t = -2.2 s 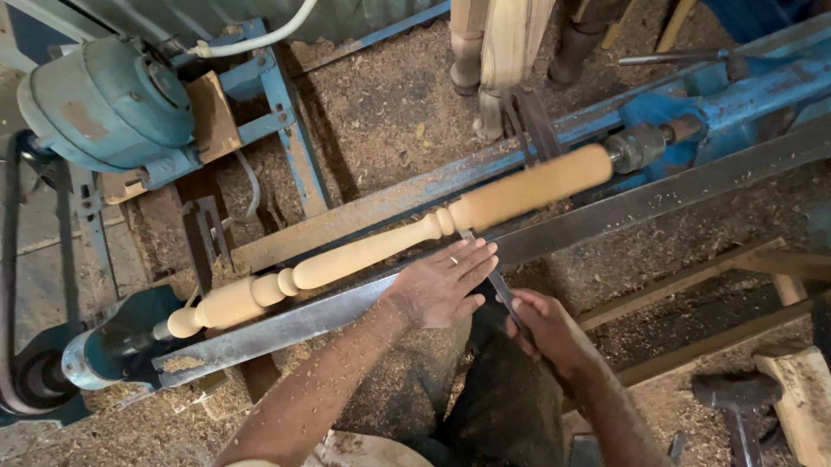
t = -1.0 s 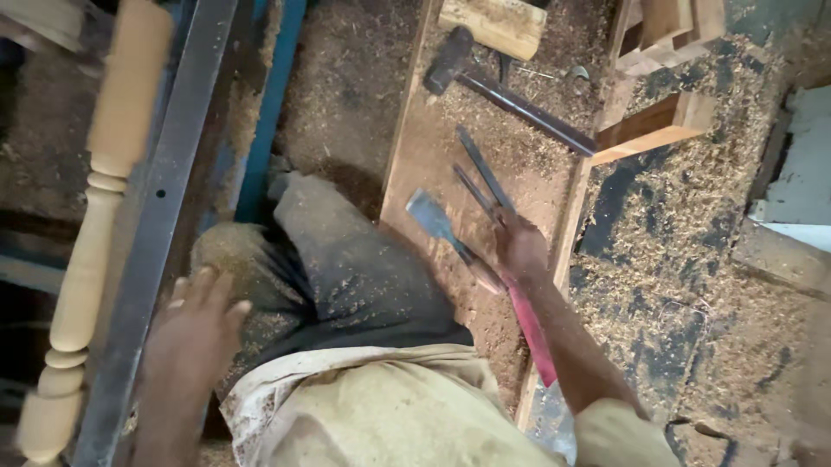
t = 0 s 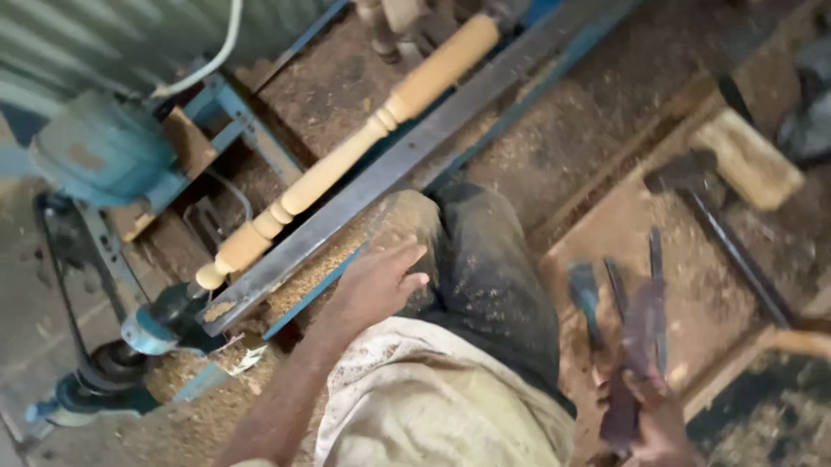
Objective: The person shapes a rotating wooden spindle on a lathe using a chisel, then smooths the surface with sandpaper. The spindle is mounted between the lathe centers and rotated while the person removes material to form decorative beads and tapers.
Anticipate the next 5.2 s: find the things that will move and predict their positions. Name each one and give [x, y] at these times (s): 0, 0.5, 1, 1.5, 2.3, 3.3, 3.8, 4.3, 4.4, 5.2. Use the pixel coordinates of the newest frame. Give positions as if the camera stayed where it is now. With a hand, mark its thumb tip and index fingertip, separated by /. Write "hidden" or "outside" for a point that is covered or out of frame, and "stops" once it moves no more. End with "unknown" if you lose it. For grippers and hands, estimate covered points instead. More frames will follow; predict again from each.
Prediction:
red sandpaper strip: [631, 367] [405, 167] [449, 162] [448, 175] [444, 171] [444, 168] [442, 171] [447, 166] [423, 146] [441, 171]
left hand: [428, 277]/[422, 246] [373, 143]/[383, 152] [403, 133]/[393, 145] [410, 140]/[403, 141] [407, 134]/[401, 136] [402, 134]/[396, 137] [398, 137]/[391, 141] [394, 131]/[392, 119] [403, 149]/[403, 134] [416, 120]/[411, 116]
right hand: [627, 371]/[626, 353] [437, 194]/[428, 165] [444, 170]/[435, 146] [440, 179]/[436, 144] [425, 162]/[427, 135] [424, 162]/[421, 134] [424, 167]/[420, 139] [430, 167]/[414, 142] [429, 164]/[415, 144] [426, 139]/[432, 146]

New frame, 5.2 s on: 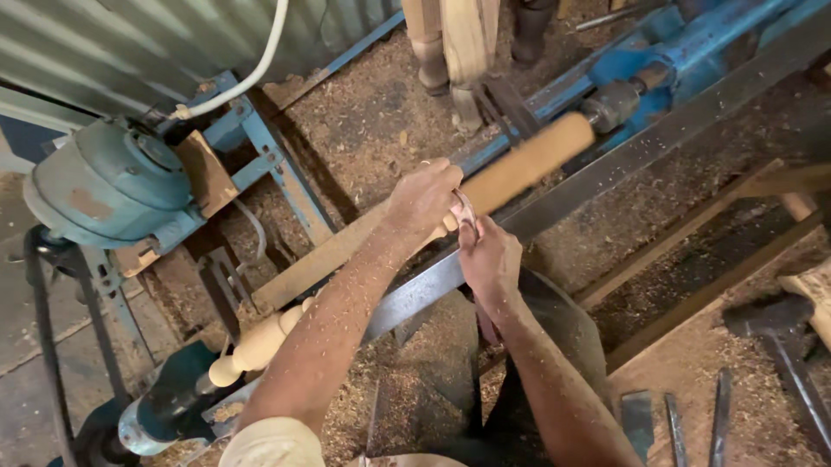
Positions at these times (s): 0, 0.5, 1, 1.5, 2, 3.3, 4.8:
left hand: [455, 191]/[450, 187] [458, 204]/[454, 188] [455, 197]/[453, 191] [453, 204]/[449, 192] [459, 204]/[454, 193] [437, 202]/[441, 217] [438, 210]/[437, 207]
right hand: [465, 221]/[471, 225] [467, 222]/[476, 229] [467, 223]/[473, 219] [464, 225]/[473, 229] [466, 223]/[476, 236] [453, 250]/[455, 218] [459, 233]/[465, 232]

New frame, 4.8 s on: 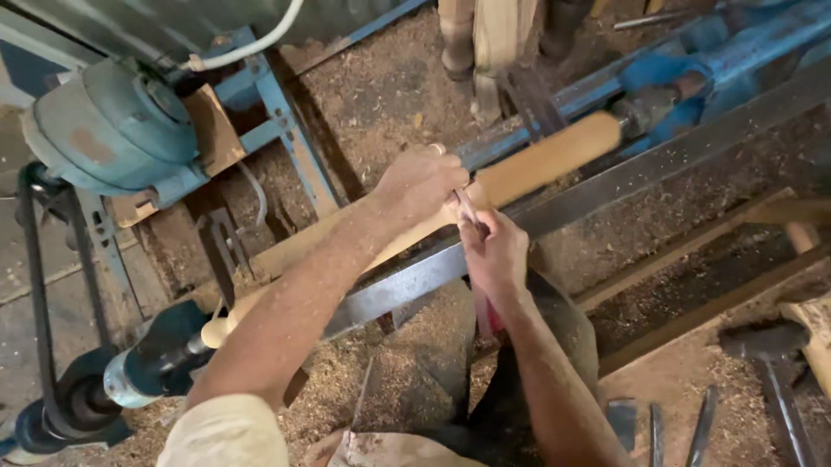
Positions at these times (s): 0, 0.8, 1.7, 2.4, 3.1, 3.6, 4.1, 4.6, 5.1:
red sandpaper strip: [479, 263] [470, 274] [470, 279] [481, 279] [484, 277] [488, 277] [450, 212] [472, 244] [402, 340]
left hand: [454, 200]/[453, 198] [452, 203]/[452, 198] [455, 202]/[451, 190] [460, 206]/[447, 208] [438, 205]/[441, 217] [459, 194]/[449, 204] [418, 231]/[409, 208] [348, 444]/[358, 439] [345, 438]/[352, 400]
right hand: [472, 227]/[478, 227] [466, 226]/[474, 234] [461, 227]/[472, 234] [457, 247]/[457, 222] [447, 251]/[451, 226] [457, 241]/[457, 213] [455, 227]/[449, 209] [448, 233]/[448, 203] [416, 351]/[422, 349]

